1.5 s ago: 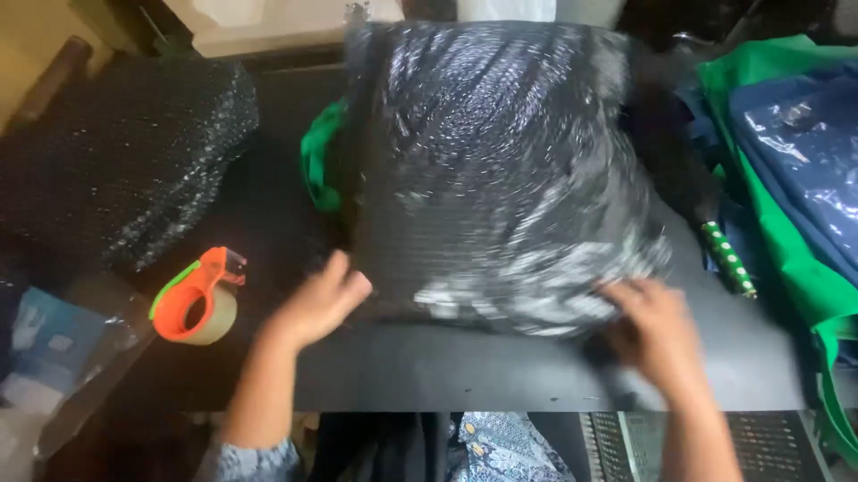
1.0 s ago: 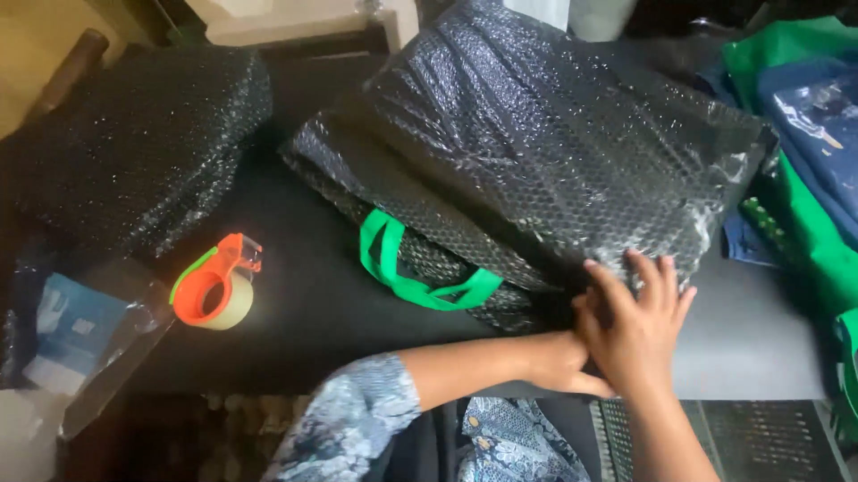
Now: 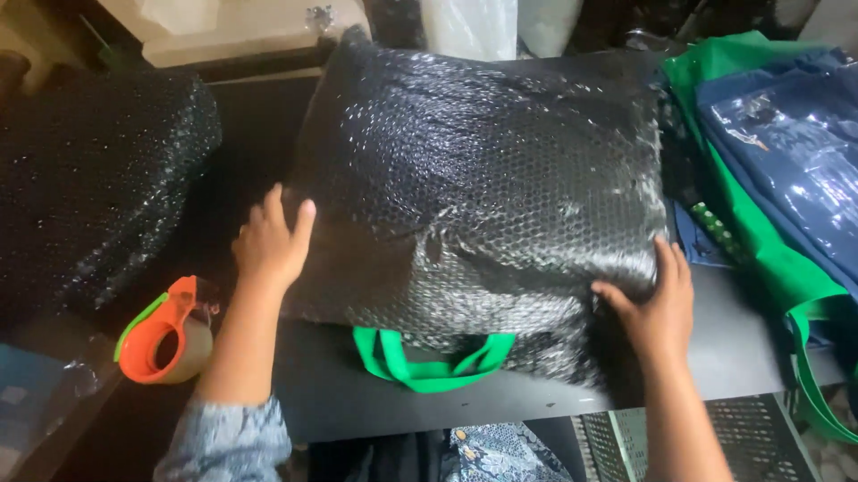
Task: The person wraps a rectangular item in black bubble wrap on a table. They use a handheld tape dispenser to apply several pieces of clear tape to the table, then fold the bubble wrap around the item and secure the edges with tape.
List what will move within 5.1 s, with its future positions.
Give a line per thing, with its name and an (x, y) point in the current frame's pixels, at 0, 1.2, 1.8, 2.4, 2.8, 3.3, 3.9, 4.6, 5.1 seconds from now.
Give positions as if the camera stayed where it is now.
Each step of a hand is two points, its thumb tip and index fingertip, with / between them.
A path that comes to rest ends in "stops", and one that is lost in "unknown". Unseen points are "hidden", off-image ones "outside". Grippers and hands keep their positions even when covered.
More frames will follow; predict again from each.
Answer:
black bubble-wrapped package with green handles: (480, 204) (461, 224) stops
orange tape dispenser with clear tape roll: (165, 337) (175, 342) (532, 428) (601, 383) (595, 381) (587, 382) (568, 410) (568, 404) (547, 406)
left hand: (309, 203)/(279, 189) (205, 357)/(118, 321) (515, 471)/(497, 364) (595, 427)/(579, 331) (585, 440)/(568, 368) (579, 440)/(566, 403) (554, 461)/(518, 430) (562, 474)/(508, 419) (535, 454)/(495, 420)
right hand: (595, 287)/(661, 237) (681, 345)/(694, 326) (660, 371)/(668, 349) (620, 381)/(656, 351) (651, 368)/(651, 373) (657, 376)/(657, 383) (627, 405)/(646, 415) (702, 431)/(726, 456) (638, 355)/(649, 372)

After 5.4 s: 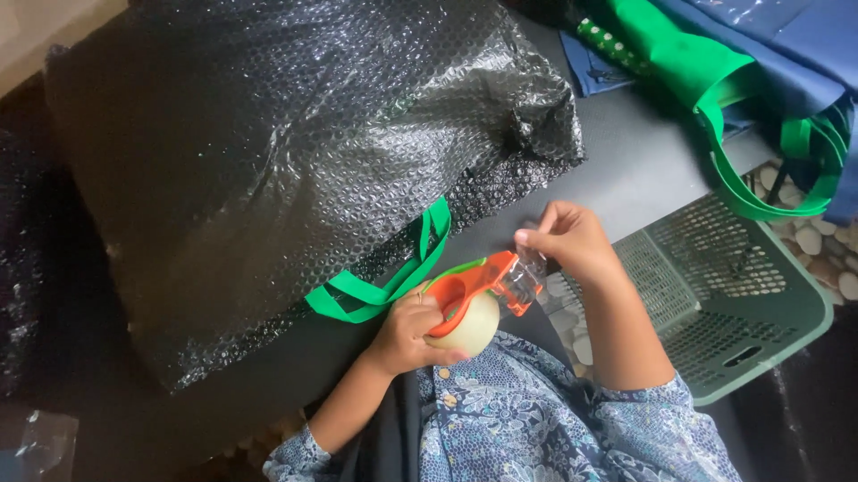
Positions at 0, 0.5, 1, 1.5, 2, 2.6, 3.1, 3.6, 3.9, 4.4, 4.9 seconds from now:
orange tape dispenser with clear tape roll: (469, 305) (449, 283) (450, 286) (451, 287) (451, 289) (446, 289) (450, 329) (461, 338) (455, 346) (470, 354) (457, 335)
strip of clear tape: hidden (577, 246) (705, 189) (701, 202) (692, 195) stops
left hand: (466, 354)/(430, 337) (449, 352)/(434, 329) (449, 351)/(434, 328) (443, 344)/(441, 318) (455, 342)/(444, 307) (465, 348)/(445, 327) (460, 397)/(435, 370) (462, 416)/(431, 373) (454, 414)/(424, 382) (470, 416)/(438, 386) (469, 402)/(456, 356)
right hand: (508, 239)/(532, 239) (591, 227)/(611, 239) (714, 187)/(715, 219) (729, 219)/(692, 225) (536, 251)/(573, 224) (475, 277)/(478, 296) (500, 335)/(528, 340) (557, 264)/(582, 275) (518, 258)/(544, 260) (505, 286)/(534, 281) (645, 222)/(659, 251)

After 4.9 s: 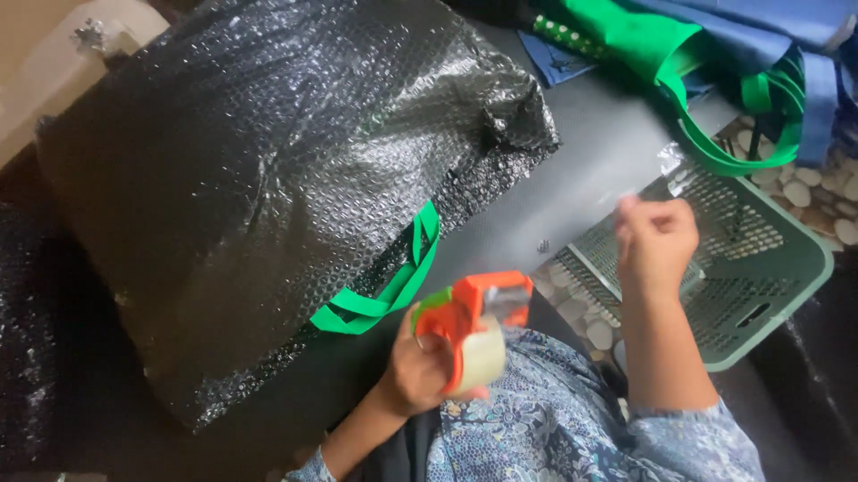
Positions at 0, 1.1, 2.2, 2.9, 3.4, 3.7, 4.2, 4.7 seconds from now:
orange tape dispenser with clear tape roll: (466, 335) (443, 298) (442, 309) (443, 355) (442, 349) (443, 359) (433, 355) (451, 344)
strip of clear tape: (610, 208) (643, 194) stops
strip of clear tape: hidden hidden hidden hidden hidden hidden (558, 253) (630, 225)
left hand: (488, 398)/(469, 355) (471, 359)/(446, 306) (470, 371)/(434, 353) (454, 424)/(404, 396) (453, 418)/(394, 392) (455, 427)/(402, 408) (452, 423)/(423, 382) (471, 406)/(415, 399)
right hand: (630, 199)/(648, 224) (660, 205)/(673, 222) (464, 306)/(477, 291) (530, 296)/(559, 305) (499, 256)/(527, 258) (475, 285)/(496, 279) (575, 242)/(592, 236) (642, 223)/(665, 161)

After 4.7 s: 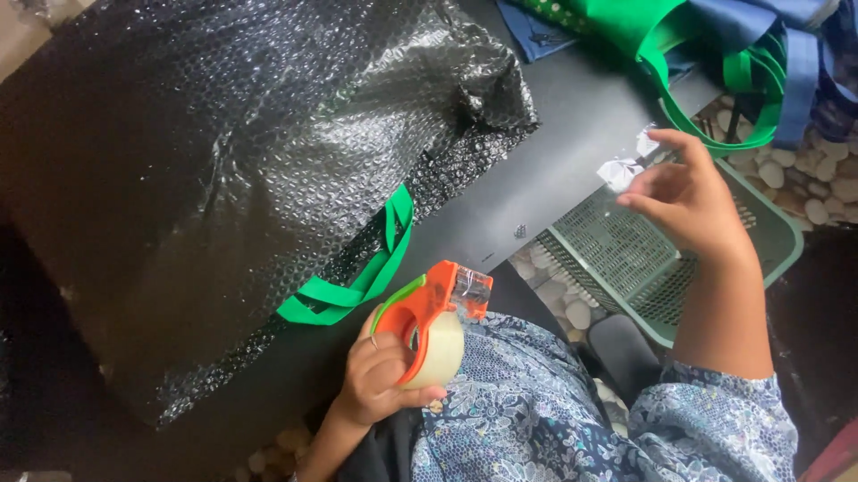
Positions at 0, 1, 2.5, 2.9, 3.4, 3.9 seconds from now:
orange tape dispenser with clear tape roll: (426, 329) (425, 294) (418, 298) (419, 335) (416, 357) (413, 363)
strip of clear tape: (610, 205) (585, 198) stops
left hand: (447, 392)/(389, 387) (448, 358)/(397, 350) (443, 358)/(410, 344) (438, 403)/(395, 374) (412, 420)/(367, 398) (411, 424)/(366, 409)
right hand: (622, 203)/(647, 138) (579, 200)/(624, 155) (442, 314)/(453, 316) (460, 327)/(480, 325) (492, 246)/(512, 250) (470, 260)/(494, 261)

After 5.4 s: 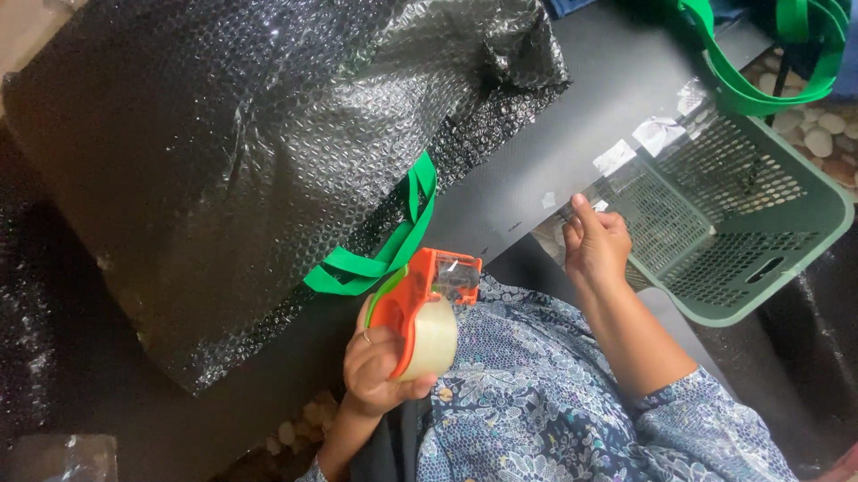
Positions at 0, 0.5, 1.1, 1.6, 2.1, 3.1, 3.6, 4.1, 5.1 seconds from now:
orange tape dispenser with clear tape roll: (418, 319) (414, 319) (411, 300) (417, 286) (418, 292) (432, 341) (426, 362) (382, 348) (333, 322)
strip of clear tape: hidden hidden hidden hidden hidden hidden hidden (494, 284) (515, 239)
left hand: (432, 384)/(394, 369) (429, 381)/(393, 372) (437, 370)/(400, 351) (444, 344)/(418, 320) (454, 349)/(421, 338) (425, 398)/(386, 382) (420, 419)/(389, 398) (384, 419)/(347, 406) (326, 394)/(298, 385)
right hand: (580, 198)/(595, 220) (572, 189)/(583, 212) (549, 204)/(547, 214) (458, 254)/(460, 207) (444, 255)/(448, 260) (529, 251)/(553, 252) (481, 272)/(506, 267) (503, 287)/(522, 283) (533, 218)/(550, 231)

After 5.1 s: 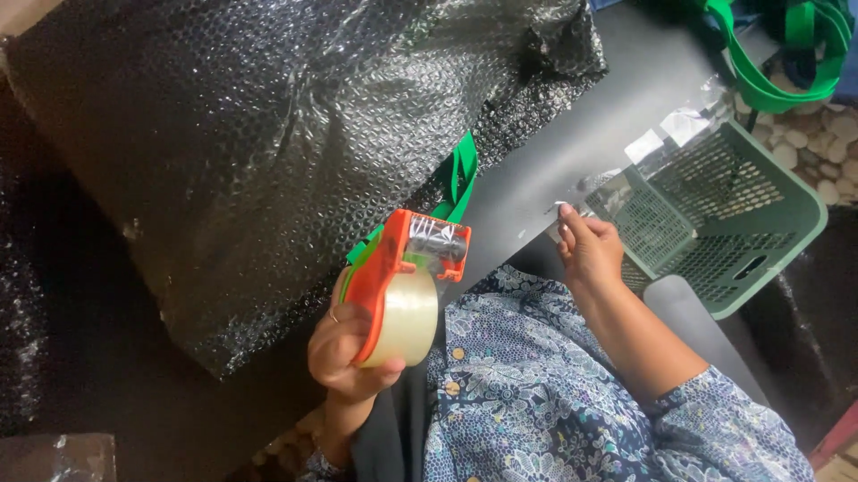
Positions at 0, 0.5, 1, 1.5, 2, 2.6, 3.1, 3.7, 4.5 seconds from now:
orange tape dispenser with clear tape roll: (398, 295) (418, 249) (441, 260) (454, 262) (475, 307) (449, 301) (456, 317) (467, 359) (96, 453)
strip of clear tape: (566, 220) (587, 211) (587, 211) (587, 211) (587, 211) (587, 211) (587, 211) (587, 211) hidden
strip of clear tape: hidden hidden hidden hidden hidden (499, 234) (516, 236) (515, 296) (545, 245)
left hand: (400, 365)/(359, 361) (421, 311)/(408, 272) (472, 317)/(441, 308) (488, 314)/(451, 312) (501, 367)/(459, 346) (468, 352)/(432, 336) (459, 368)/(435, 339) (483, 420)/(435, 410) (148, 437)/(137, 477)
right hand: (565, 206)/(581, 220) (503, 292)/(526, 315) (476, 214)/(484, 204) (503, 252)/(521, 254) (542, 286)/(568, 288) (507, 222)/(526, 219) (520, 218)/(546, 215) (503, 282)/(535, 280) (546, 228)/(545, 222)

